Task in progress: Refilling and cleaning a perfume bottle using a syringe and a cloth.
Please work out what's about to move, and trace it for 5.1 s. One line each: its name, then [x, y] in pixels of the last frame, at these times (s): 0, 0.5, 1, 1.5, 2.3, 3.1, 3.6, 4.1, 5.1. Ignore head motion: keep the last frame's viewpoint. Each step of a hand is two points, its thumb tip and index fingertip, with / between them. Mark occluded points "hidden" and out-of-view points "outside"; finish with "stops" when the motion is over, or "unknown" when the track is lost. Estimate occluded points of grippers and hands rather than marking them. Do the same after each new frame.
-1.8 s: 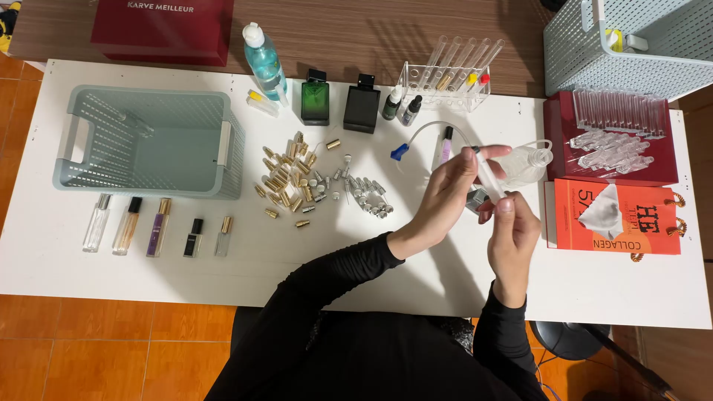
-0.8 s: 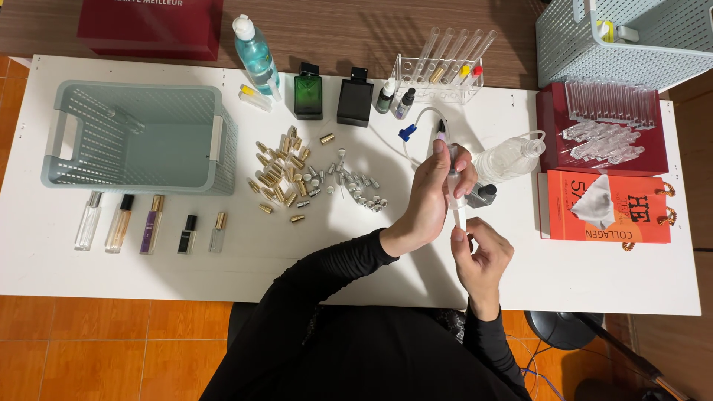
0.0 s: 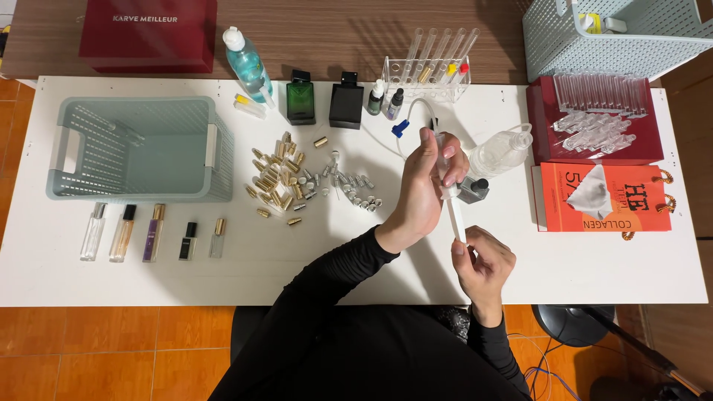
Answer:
clear plastic syringe: [448, 187] [469, 184] [504, 174] [617, 157] [568, 140] [552, 137] [543, 135] [533, 140] [457, 171]
clear tube with blue connector: [420, 100] [432, 95] [440, 115] [509, 166] [492, 170] [500, 166] [505, 164] [518, 163] [391, 133]
left hand: [420, 129]/[444, 162] [442, 125]/[474, 150] [445, 130]/[486, 148] [451, 164]/[464, 158] [474, 154]/[471, 149] [477, 153]/[472, 147] [472, 146]/[471, 152] [469, 147]/[466, 158] [335, 96]/[348, 105]
right hand: [456, 238]/[458, 243] [478, 244]/[478, 247] [494, 182]/[502, 159] [675, 167]/[632, 143] [657, 163]/[565, 166] [627, 131]/[570, 160] [603, 116]/[566, 153] [599, 114]/[559, 165] [423, 190]/[425, 158]

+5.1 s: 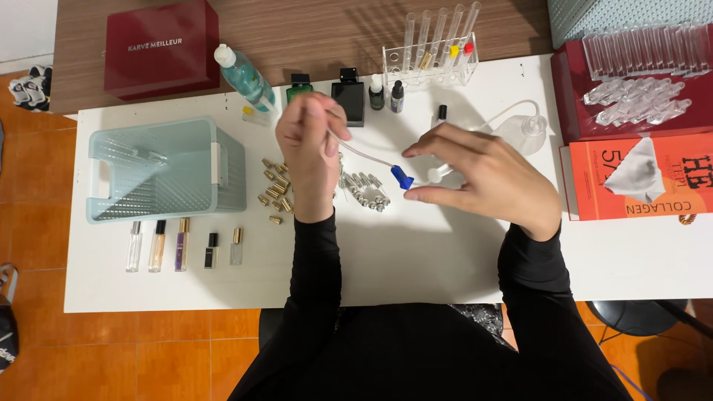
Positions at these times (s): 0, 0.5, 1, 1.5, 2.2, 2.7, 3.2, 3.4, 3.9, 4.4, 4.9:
clear plastic syringe: [448, 168] [433, 169] [443, 162] [453, 148] [636, 125] [607, 87] [621, 94] [625, 102] [604, 98] [602, 94] [609, 94]
clear tube with blue connector: [348, 146] [340, 102] [342, 102] [343, 135] [407, 148] [386, 176] stops
small clear glass perfume bottle: [463, 165] [463, 165] [463, 165] [463, 165] [463, 165] [449, 160] [480, 157] [499, 135] [640, 47] [648, 48] [605, 55]
left hand: [312, 101]/[329, 107] [348, 114]/[357, 89] [388, 127]/[399, 117] [406, 150]/[419, 143] [403, 171]/[399, 150] [427, 186]/[424, 167] [462, 186]/[449, 168] [465, 181]/[451, 162] [438, 165]/[427, 144] [440, 169]/[432, 147] [447, 170]/[437, 145]
right hand: [411, 191]/[413, 156] [430, 180]/[411, 162] [415, 164]/[417, 142] [412, 156]/[429, 151] [620, 107]/[604, 113] [645, 86]/[612, 101] [653, 69]/[603, 99] [669, 64]/[613, 100] [671, 68]/[613, 104] [663, 64]/[613, 98] [669, 66]/[622, 101]

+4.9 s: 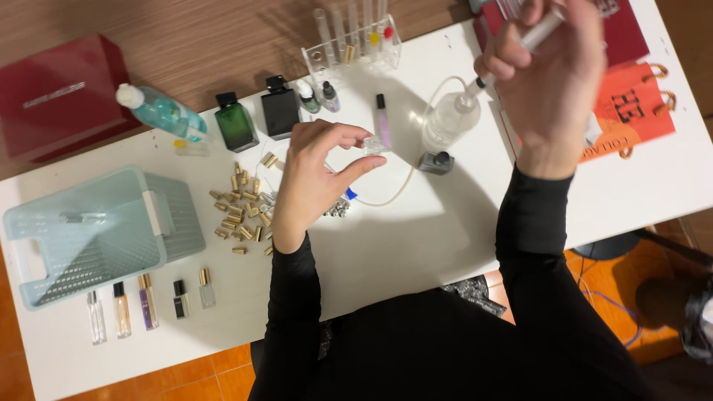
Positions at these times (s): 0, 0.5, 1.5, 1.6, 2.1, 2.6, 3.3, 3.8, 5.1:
clear plastic syringe: [515, 50] [435, 99] [412, 107] [411, 108] [386, 122] [356, 138] [351, 199] stops
small clear glass perfume bottle: [372, 145] [378, 153] [379, 153] [379, 154] [374, 156] [312, 151] [320, 144] [327, 143] [352, 140]
left hand: [381, 161]/[363, 137] [388, 170]/[372, 145] [389, 170]/[373, 145] [389, 170]/[373, 145] [384, 169]/[365, 144] [328, 163]/[301, 142] [334, 155]/[306, 137] [341, 155]/[316, 135] [365, 154]/[343, 134]
right hand: [569, 5]/[533, 51] [492, 46]/[466, 89] [458, 55]/[448, 81] [457, 59]/[446, 76] [455, 76]/[431, 81] [382, 120]/[389, 94] [348, 191]/[345, 183] [350, 174]/[356, 164] [370, 123]/[375, 110]

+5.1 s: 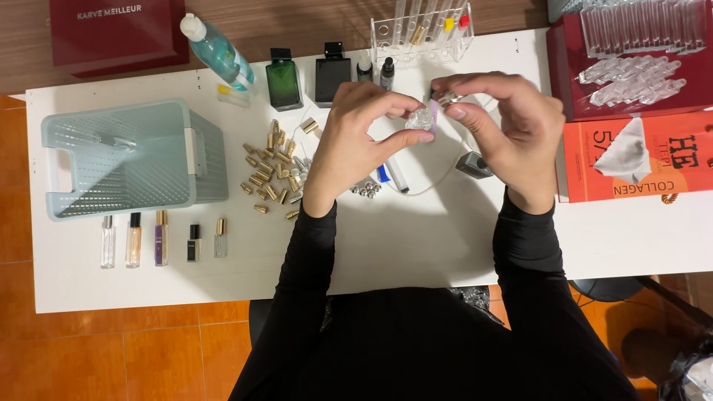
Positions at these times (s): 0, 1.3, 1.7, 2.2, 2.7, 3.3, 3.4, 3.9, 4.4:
small clear glass perfume bottle: [420, 119] [426, 118] [427, 117] [436, 115] [449, 94] [541, 139] [469, 161] [533, 105] [509, 118]
silver spray pump head: [448, 100] [436, 107] [437, 103] [444, 100] [477, 70] [573, 130] [572, 124] [564, 84] hidden
left hand: [428, 137]/[412, 111] [431, 137]/[417, 107] [432, 137]/[421, 108] [439, 135]/[430, 101] [359, 84]/[383, 99] [251, 101]/[307, 140] [255, 103]/[310, 142] [251, 96]/[306, 136] [285, 46]/[333, 104]
right hand: [449, 104]/[458, 92] [435, 128]/[457, 75] [434, 118]/[462, 77] [434, 114]/[486, 75] [475, 83]/[463, 71] [541, 155]/[509, 165] [478, 164]/[465, 162] [577, 91]/[534, 84] [524, 97]/[536, 86]

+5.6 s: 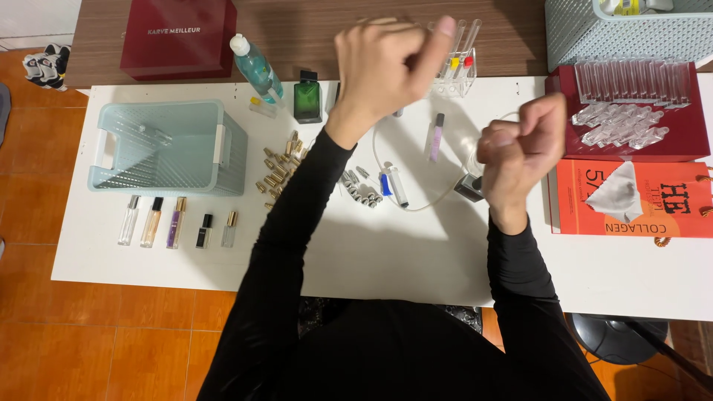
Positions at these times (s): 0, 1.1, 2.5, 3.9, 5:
small clear glass perfume bottle: [490, 143] [510, 133] [490, 141] [495, 157] [404, 133]
silver spray pump head: hidden hidden hidden [500, 151] [411, 123]
left hand: [447, 26]/[421, 64] [416, 63]/[414, 72] [330, 24]/[363, 64] [422, 70]/[417, 80] [408, 140]/[389, 127]
right hand: [509, 125]/[527, 130] [522, 117]/[545, 128] [509, 126]/[524, 132] [514, 133]/[533, 136] [409, 228]/[407, 211]

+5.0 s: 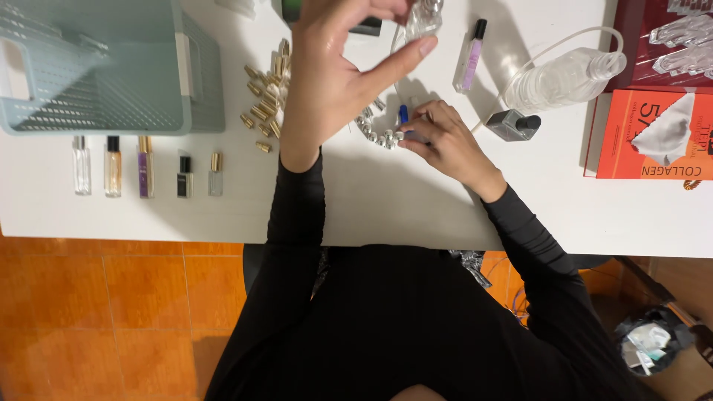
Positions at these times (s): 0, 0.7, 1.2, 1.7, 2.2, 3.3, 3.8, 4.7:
small clear glass perfume bottle: [418, 27] [457, 45] [453, 52] [467, 22] [459, 32] outside [443, 7] [419, 36]
silver bottle cap: [402, 136] [485, 4] [466, 8] outside outside outside outside outside
white cloth: [665, 136] [665, 136] [665, 136] outside outside outside outside [406, 71]
left hand: [423, 39]/[395, 15] [460, 68]/[439, 46] [456, 62]/[444, 37] [473, 28]/outside [463, 43]/outside [427, 28]/outside [422, 58]/outside [439, 51]/outside
right hand: [403, 150]/[402, 129] [479, 27]/outside [434, 75]/outside outside outside [482, 7]/[462, 1] [453, 9]/outside [422, 56]/[427, 43]

